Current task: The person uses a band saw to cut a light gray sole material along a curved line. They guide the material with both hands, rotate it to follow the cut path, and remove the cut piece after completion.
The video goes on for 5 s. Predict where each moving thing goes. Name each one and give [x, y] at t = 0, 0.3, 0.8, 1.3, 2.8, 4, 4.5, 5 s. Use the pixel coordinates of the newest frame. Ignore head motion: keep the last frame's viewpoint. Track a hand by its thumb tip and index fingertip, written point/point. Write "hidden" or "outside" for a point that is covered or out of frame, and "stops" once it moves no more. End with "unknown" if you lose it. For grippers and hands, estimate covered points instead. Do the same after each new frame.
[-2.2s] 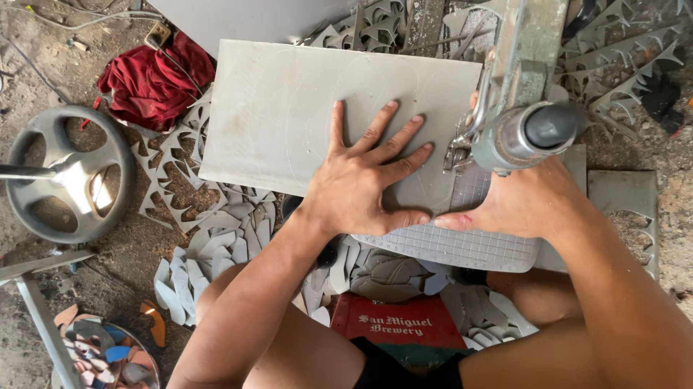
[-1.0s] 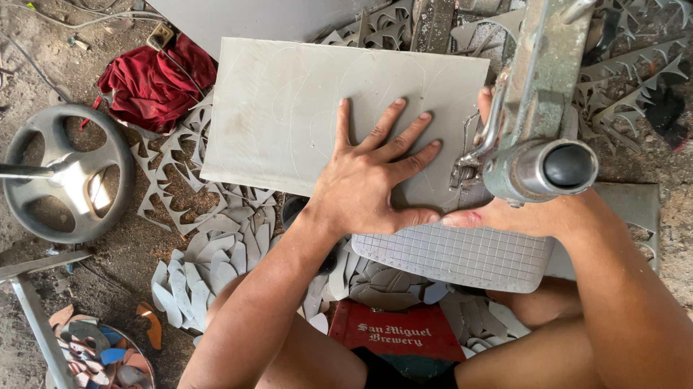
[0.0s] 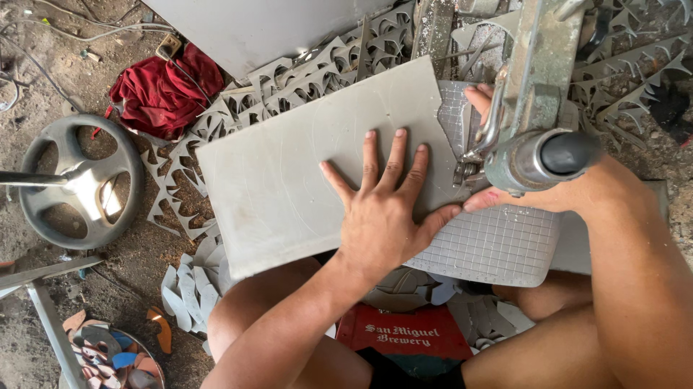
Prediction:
light gray sheet of sole material: [330, 168] [334, 196] [338, 212] [341, 208] [350, 244] [516, 321] [528, 295] [531, 286]
left hand: [457, 212]/[419, 150] [462, 211]/[415, 152] [435, 242]/[440, 187] [438, 227]/[435, 180] [444, 219]/[418, 171] [430, 284]/[425, 216] [450, 280]/[436, 208] [453, 268]/[438, 199]
right hand: [474, 209]/[478, 88] [480, 203]/[487, 92] [478, 209]/[489, 186] [473, 222]/[480, 193] [463, 278]/[476, 282] [559, 260]/[578, 281] [573, 233]/[600, 256] [576, 218]/[599, 245]

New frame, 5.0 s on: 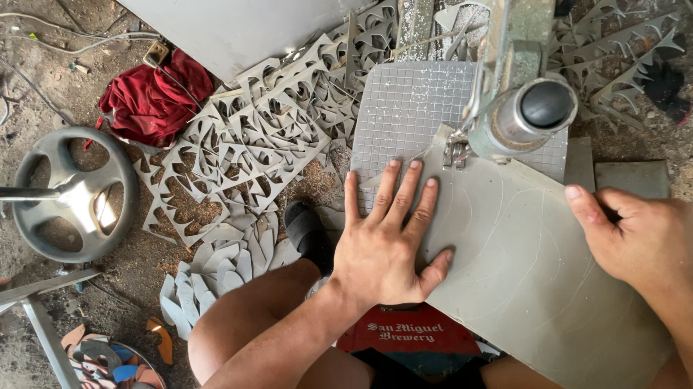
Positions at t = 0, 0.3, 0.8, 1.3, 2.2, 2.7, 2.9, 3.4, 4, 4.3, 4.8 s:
light gray sheet of sole material: [531, 268] [533, 263] [544, 254] [554, 241] [560, 192] [565, 185] [561, 181] [552, 159] [551, 137] [543, 120] [534, 96]
left hand: [447, 253]/[428, 182] [448, 246]/[426, 174] [450, 236]/[424, 157] [454, 217]/[424, 138] [472, 194]/[413, 128] [467, 206]/[417, 135] [426, 256]/[411, 176] [426, 242]/[415, 172] [428, 223]/[416, 154] [435, 217]/[417, 147] [441, 208]/[414, 139]
right hand: [573, 196]/[599, 223] [575, 185]/[604, 214] [575, 171]/[593, 192] [577, 155]/[602, 187] [565, 103]/[582, 112] [512, 192]/[527, 152] [476, 264]/[476, 217] [481, 246]/[480, 205] [482, 230]/[482, 189] [486, 222]/[483, 175] [496, 200]/[502, 148]

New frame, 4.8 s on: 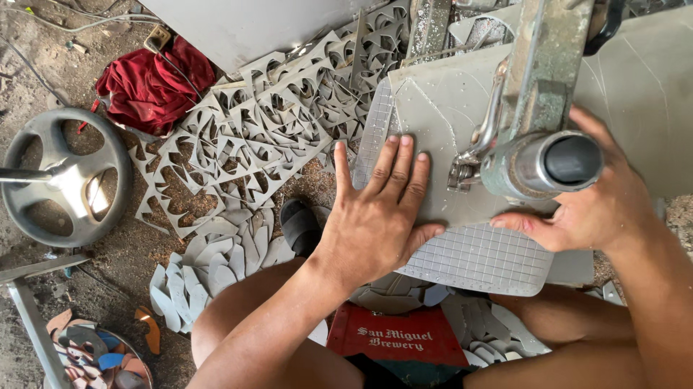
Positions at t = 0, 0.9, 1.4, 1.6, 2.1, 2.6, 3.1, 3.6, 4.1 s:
light gray sheet of sole material: [547, 124] [524, 75] [517, 65] [522, 63] [512, 65] [499, 67] [490, 56] [474, 54] [441, 47]
left hand: [443, 230]/[420, 157] [454, 210]/[413, 142] [459, 201]/[412, 137] [452, 214]/[419, 143] [417, 202]/[423, 159] [418, 197]/[418, 155] [419, 199]/[418, 154] [422, 202]/[420, 158] [429, 206]/[418, 160]
right hand: [499, 225]/[509, 172] [521, 117]/[521, 94] [528, 61]/[532, 47] [547, 74]/[598, 43] [519, 162]/[537, 131] [528, 144]/[534, 117] [608, 60]/[618, 34] [584, 53]/[591, 4] outside

